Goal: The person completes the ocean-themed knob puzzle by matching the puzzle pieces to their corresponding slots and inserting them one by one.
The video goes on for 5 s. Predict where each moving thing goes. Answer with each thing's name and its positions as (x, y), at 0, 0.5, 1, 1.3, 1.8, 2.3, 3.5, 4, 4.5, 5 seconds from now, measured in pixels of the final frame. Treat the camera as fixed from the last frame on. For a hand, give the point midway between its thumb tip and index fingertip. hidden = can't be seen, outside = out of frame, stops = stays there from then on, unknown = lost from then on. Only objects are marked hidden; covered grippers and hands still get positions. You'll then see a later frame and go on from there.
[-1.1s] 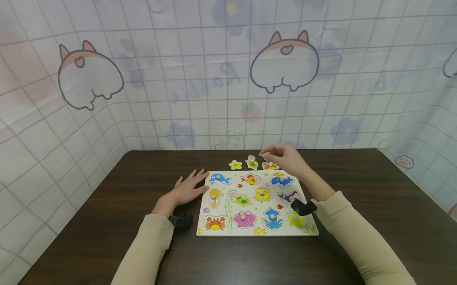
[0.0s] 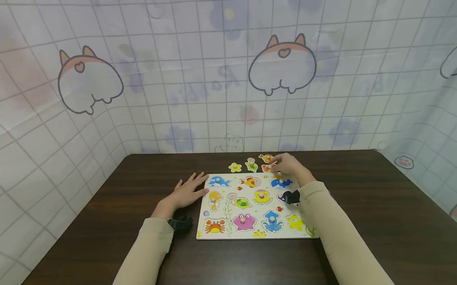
orange crab puzzle piece: (269, 169) (269, 168) (270, 166) (271, 164) (269, 165) (263, 172) (249, 187) (238, 198) (223, 209) (214, 218)
right hand: (268, 166) (268, 167) (269, 165) (269, 163) (267, 164) (262, 171) (247, 187) (235, 197) (222, 208) (214, 216)

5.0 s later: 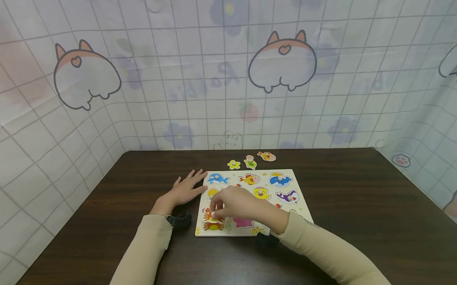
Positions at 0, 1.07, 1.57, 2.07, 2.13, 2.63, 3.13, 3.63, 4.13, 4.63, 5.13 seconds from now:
right hand: (213, 214) (212, 220) (212, 220) (217, 197) (219, 191) (245, 153) (254, 147) (251, 154) (246, 160) stops

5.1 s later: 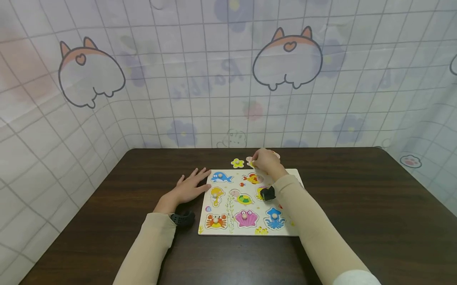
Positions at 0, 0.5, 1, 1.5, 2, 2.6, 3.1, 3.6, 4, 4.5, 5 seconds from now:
green turtle puzzle piece with pink head: (253, 162) (255, 160) (252, 163) (249, 168) (244, 182) (243, 193) (242, 196) stops
right hand: (252, 162) (253, 158) (251, 162) (246, 167) (242, 181) (241, 191) (240, 194) (239, 195) (238, 196) (238, 196) (246, 171)

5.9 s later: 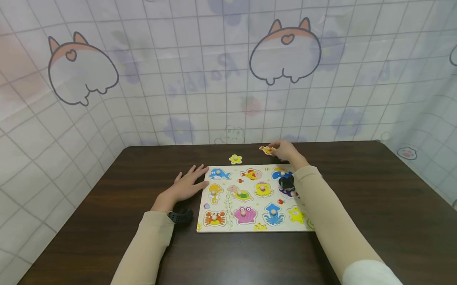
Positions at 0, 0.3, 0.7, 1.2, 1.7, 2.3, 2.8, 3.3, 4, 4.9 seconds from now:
orange and pink fish puzzle piece: (268, 150) (267, 152) (267, 153) (267, 155) (268, 155) (266, 159) (260, 162) (253, 169) (251, 175) (251, 175)
right hand: (268, 149) (266, 149) (265, 151) (266, 153) (266, 154) (264, 156) (258, 160) (252, 167) (249, 172) (249, 173)

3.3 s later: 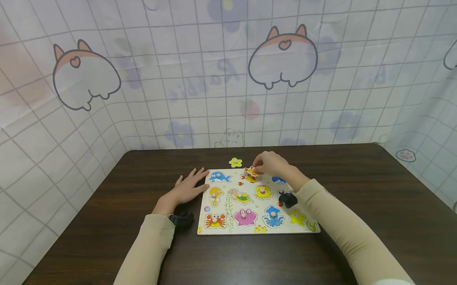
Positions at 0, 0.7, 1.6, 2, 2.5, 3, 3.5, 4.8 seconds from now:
right hand: (252, 169) (249, 174) (249, 175) (249, 175) (247, 167) (242, 159) (238, 159) (236, 163)

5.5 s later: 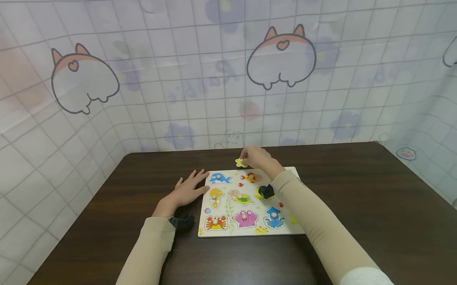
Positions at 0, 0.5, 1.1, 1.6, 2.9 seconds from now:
yellow starfish puzzle piece: (241, 163) (245, 166) (257, 178) (275, 193) (300, 218)
right hand: (241, 161) (244, 165) (254, 178) (271, 192) (294, 214)

